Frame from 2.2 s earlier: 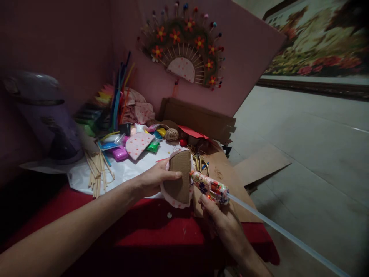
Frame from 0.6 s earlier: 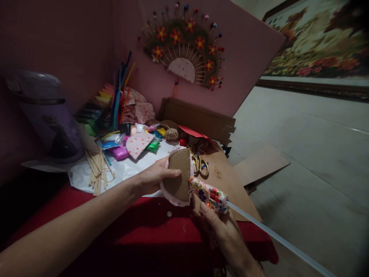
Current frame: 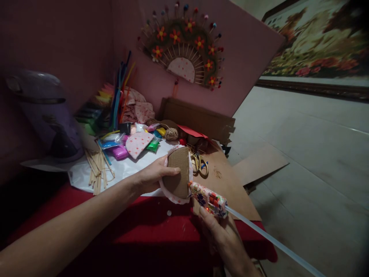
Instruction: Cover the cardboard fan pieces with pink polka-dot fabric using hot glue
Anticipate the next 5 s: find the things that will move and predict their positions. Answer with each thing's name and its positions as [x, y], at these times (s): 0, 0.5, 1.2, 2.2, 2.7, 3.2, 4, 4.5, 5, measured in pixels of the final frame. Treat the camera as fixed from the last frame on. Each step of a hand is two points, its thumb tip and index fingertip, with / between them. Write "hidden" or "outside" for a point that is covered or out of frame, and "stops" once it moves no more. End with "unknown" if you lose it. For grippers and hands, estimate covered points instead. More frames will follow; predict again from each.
right hand: [202, 207]/[197, 195] [202, 210]/[197, 197] [201, 214]/[196, 196] [202, 209]/[198, 206] [200, 207]/[196, 199] [199, 205]/[197, 217] [199, 203]/[200, 224] [200, 204]/[198, 216] unknown

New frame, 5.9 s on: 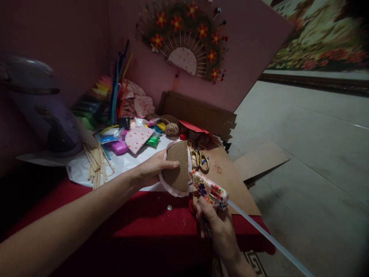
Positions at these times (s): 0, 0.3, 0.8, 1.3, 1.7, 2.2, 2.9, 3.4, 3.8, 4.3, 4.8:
floral-patterned hot glue gun: [210, 191] [209, 191] [208, 191] [207, 188] [207, 188] [206, 191] [206, 195] [207, 196] [207, 199] [208, 201] [207, 205]
right hand: [200, 198]/[198, 212] [200, 197]/[193, 200] [199, 196]/[195, 210] [199, 193]/[194, 206] [198, 193]/[195, 208] [197, 197]/[196, 213] [197, 199]/[198, 214] [197, 202]/[199, 217] [198, 205]/[199, 221] [199, 208]/[195, 216] [198, 210]/[195, 216]

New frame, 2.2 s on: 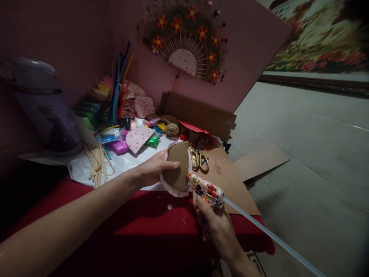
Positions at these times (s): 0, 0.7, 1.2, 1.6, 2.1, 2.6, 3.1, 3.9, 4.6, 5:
floral-patterned hot glue gun: [206, 191] [206, 194] [207, 196] [207, 199] [208, 201] [208, 204] [208, 206] [205, 198] [206, 201] [206, 203]
right hand: [197, 196]/[196, 212] [198, 198]/[198, 213] [198, 201]/[199, 217] [198, 204]/[199, 220] [200, 207]/[195, 215] [198, 209]/[195, 216] [200, 210]/[195, 219] [198, 203]/[197, 218] [197, 206]/[193, 215] [197, 208]/[196, 220]

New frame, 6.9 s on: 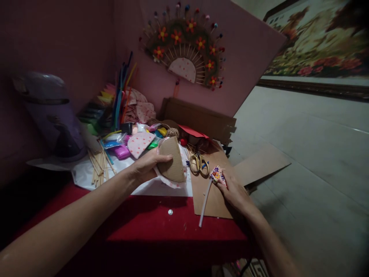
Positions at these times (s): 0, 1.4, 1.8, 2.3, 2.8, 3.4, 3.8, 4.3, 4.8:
cardboard semicircle with pink fabric edging: [171, 162] [172, 164] [172, 164] [172, 163] [174, 163] [174, 165] [175, 166] stops
left hand: [175, 158]/[177, 149] [175, 159]/[182, 147] [176, 159]/[182, 147] [176, 158]/[180, 143] [176, 163]/[182, 146] [180, 165]/[182, 143] [179, 170]/[185, 149] [179, 169]/[185, 148] [177, 167]/[184, 144]
right hand: [220, 181]/[222, 172] [185, 176]/[175, 183] [181, 178]/[182, 194] [190, 171]/[183, 181] [188, 164]/[185, 181] [184, 169]/[182, 181] [203, 148]/[189, 159] [205, 149]/[198, 151] [193, 153]/[185, 163]

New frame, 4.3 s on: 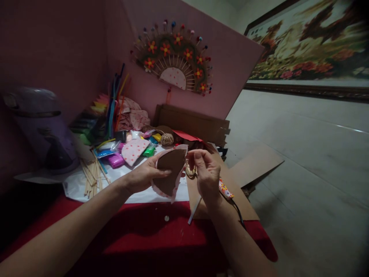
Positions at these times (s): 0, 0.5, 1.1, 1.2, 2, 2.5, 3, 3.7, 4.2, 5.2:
cardboard semicircle with pink fabric edging: [170, 172] [170, 173] [169, 176] [169, 176] [168, 175] [168, 173] [171, 179] [171, 179] [172, 181] [171, 182]
left hand: [172, 174]/[178, 152] [170, 172]/[177, 149] [171, 174]/[178, 155] [171, 174]/[179, 154] [175, 173]/[177, 153] [172, 170]/[174, 150] [175, 177]/[181, 155] [177, 178]/[180, 155] stops
right hand: [196, 152]/[190, 155] [185, 157]/[178, 167] [184, 162]/[176, 174] [184, 162]/[176, 174] [179, 162]/[176, 171] [176, 164]/[175, 175] [187, 151]/[180, 159] [185, 155]/[185, 171] [187, 156]/[180, 167] [186, 154]/[180, 165]

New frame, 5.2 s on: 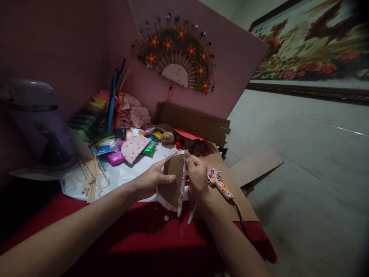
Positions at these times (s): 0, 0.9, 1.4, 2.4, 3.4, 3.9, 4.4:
cardboard semicircle with pink fabric edging: [172, 182] [169, 174] [169, 176] [165, 166] [166, 169] [170, 172] [166, 168]
left hand: [179, 179]/[182, 156] [176, 171]/[175, 151] [178, 173]/[176, 153] [171, 164]/[168, 141] [171, 167]/[166, 141] [175, 170]/[173, 146] [171, 166]/[166, 141]
right hand: [187, 153]/[181, 164] [178, 164]/[177, 176] [177, 163]/[180, 178] [177, 168]/[179, 185] [174, 171]/[176, 185] [183, 165]/[179, 181] [180, 166]/[174, 178]

